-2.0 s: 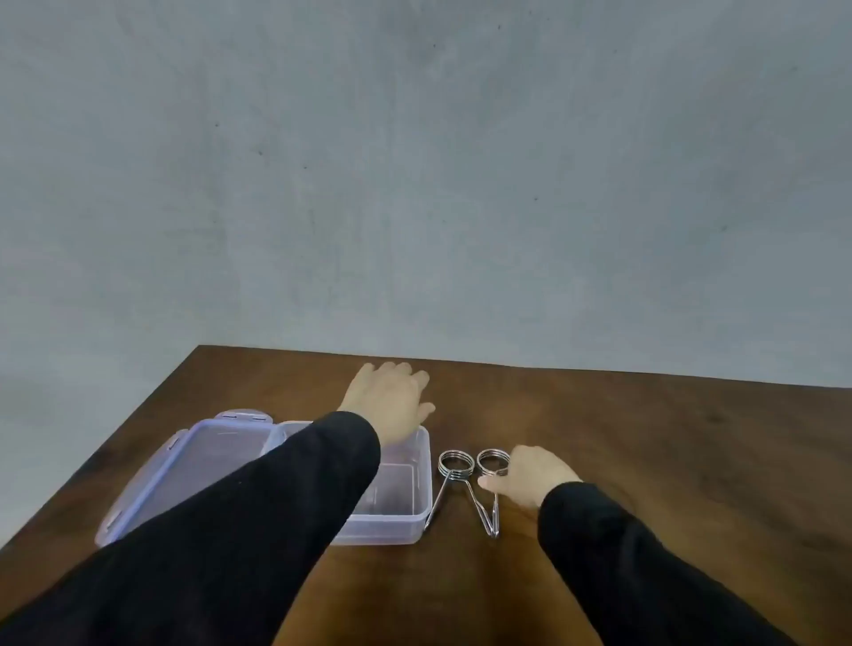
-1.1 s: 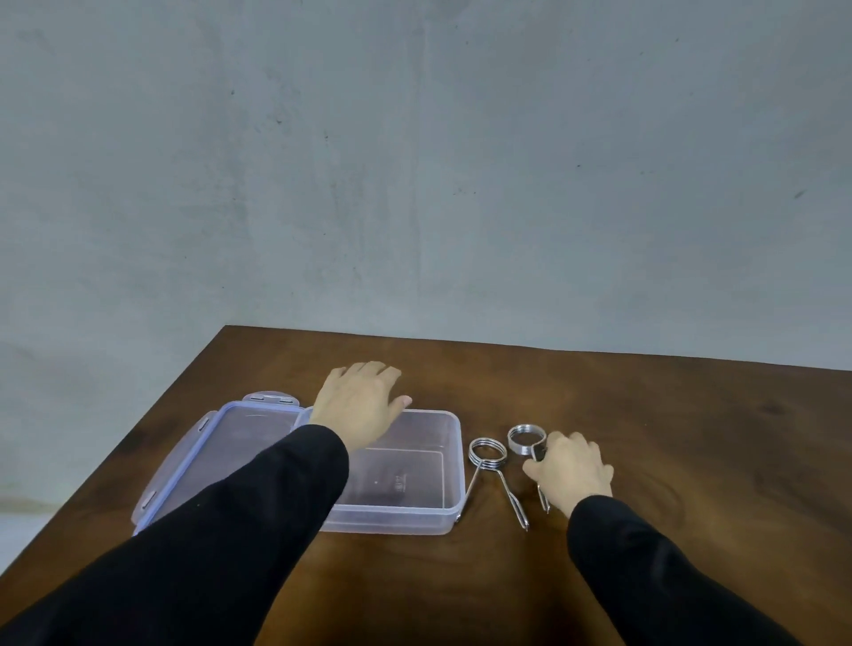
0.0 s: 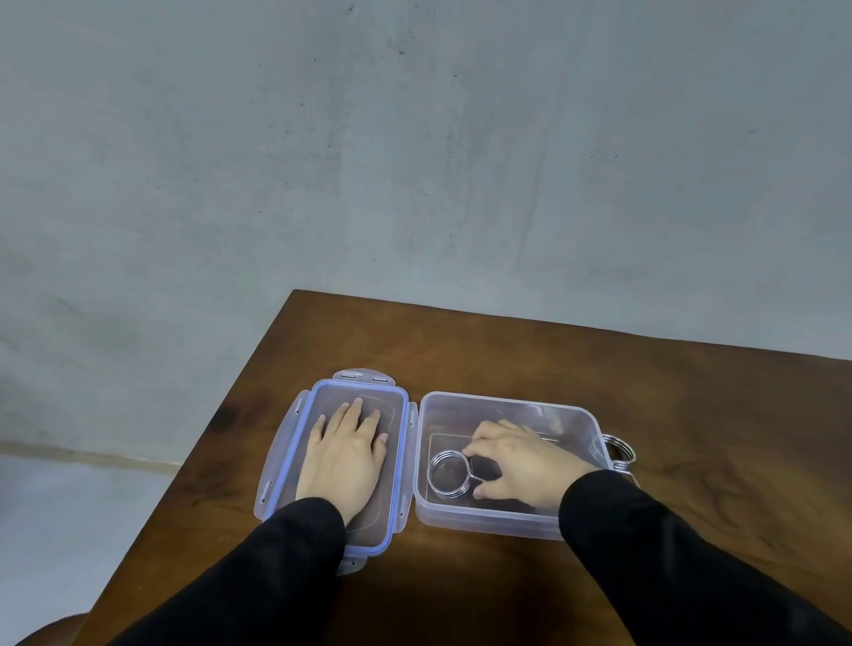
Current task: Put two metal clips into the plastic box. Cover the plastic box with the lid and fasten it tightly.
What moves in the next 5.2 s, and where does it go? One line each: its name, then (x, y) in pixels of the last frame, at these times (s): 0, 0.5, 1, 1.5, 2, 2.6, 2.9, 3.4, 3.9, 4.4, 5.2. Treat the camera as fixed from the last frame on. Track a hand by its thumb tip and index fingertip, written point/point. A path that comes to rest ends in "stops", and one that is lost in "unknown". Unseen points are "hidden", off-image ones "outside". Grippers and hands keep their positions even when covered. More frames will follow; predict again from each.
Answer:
metal spring clip: (619, 458) (619, 458) (619, 458) (623, 457) (638, 459) (495, 428) (467, 463) stops
left hand: (381, 429)/(376, 408) (379, 430)/(374, 411) (378, 430)/(373, 412) (378, 431)/(373, 412) (378, 432)/(373, 414) (378, 430)/(373, 412) (379, 429)/(374, 409) (380, 429)/(375, 409) (381, 429)/(375, 408) (377, 432)/(374, 413) (323, 526)/(331, 519)
right hand: (468, 487)/(459, 455) (492, 426)/(486, 408) (608, 464)/(642, 475) (609, 475)/(647, 485) (626, 489)/(656, 485) (525, 462)/(504, 405) (500, 485)/(475, 434) (490, 490)/(462, 439) (489, 496)/(463, 439) (538, 389)/(514, 402) (459, 469)/(445, 456)

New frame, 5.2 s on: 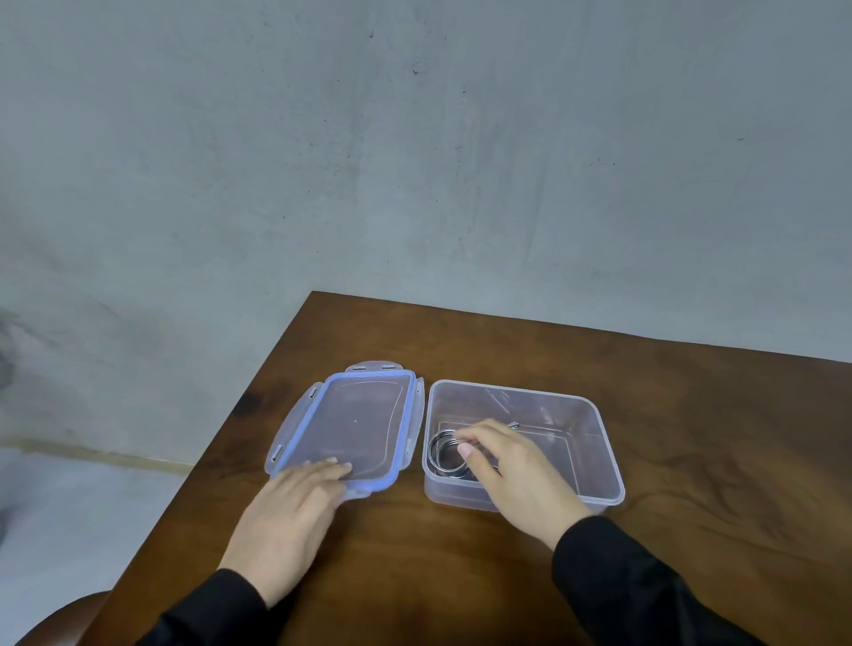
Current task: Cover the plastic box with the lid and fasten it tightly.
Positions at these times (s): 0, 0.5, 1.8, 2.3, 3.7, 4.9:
clear plastic lid with blue rim: (350, 428) (463, 308) (517, 439) stops
left hand: (340, 491)/(346, 491) (358, 273)/(368, 269) (428, 399)/(420, 431) (452, 422)/(429, 395) (510, 393)/(509, 376) (491, 505)/(493, 446)
right hand: (465, 445)/(452, 435) (557, 360)/(556, 326) (612, 421)/(616, 410) (602, 451)/(605, 426) (544, 399)/(535, 379) (562, 515)/(546, 455)

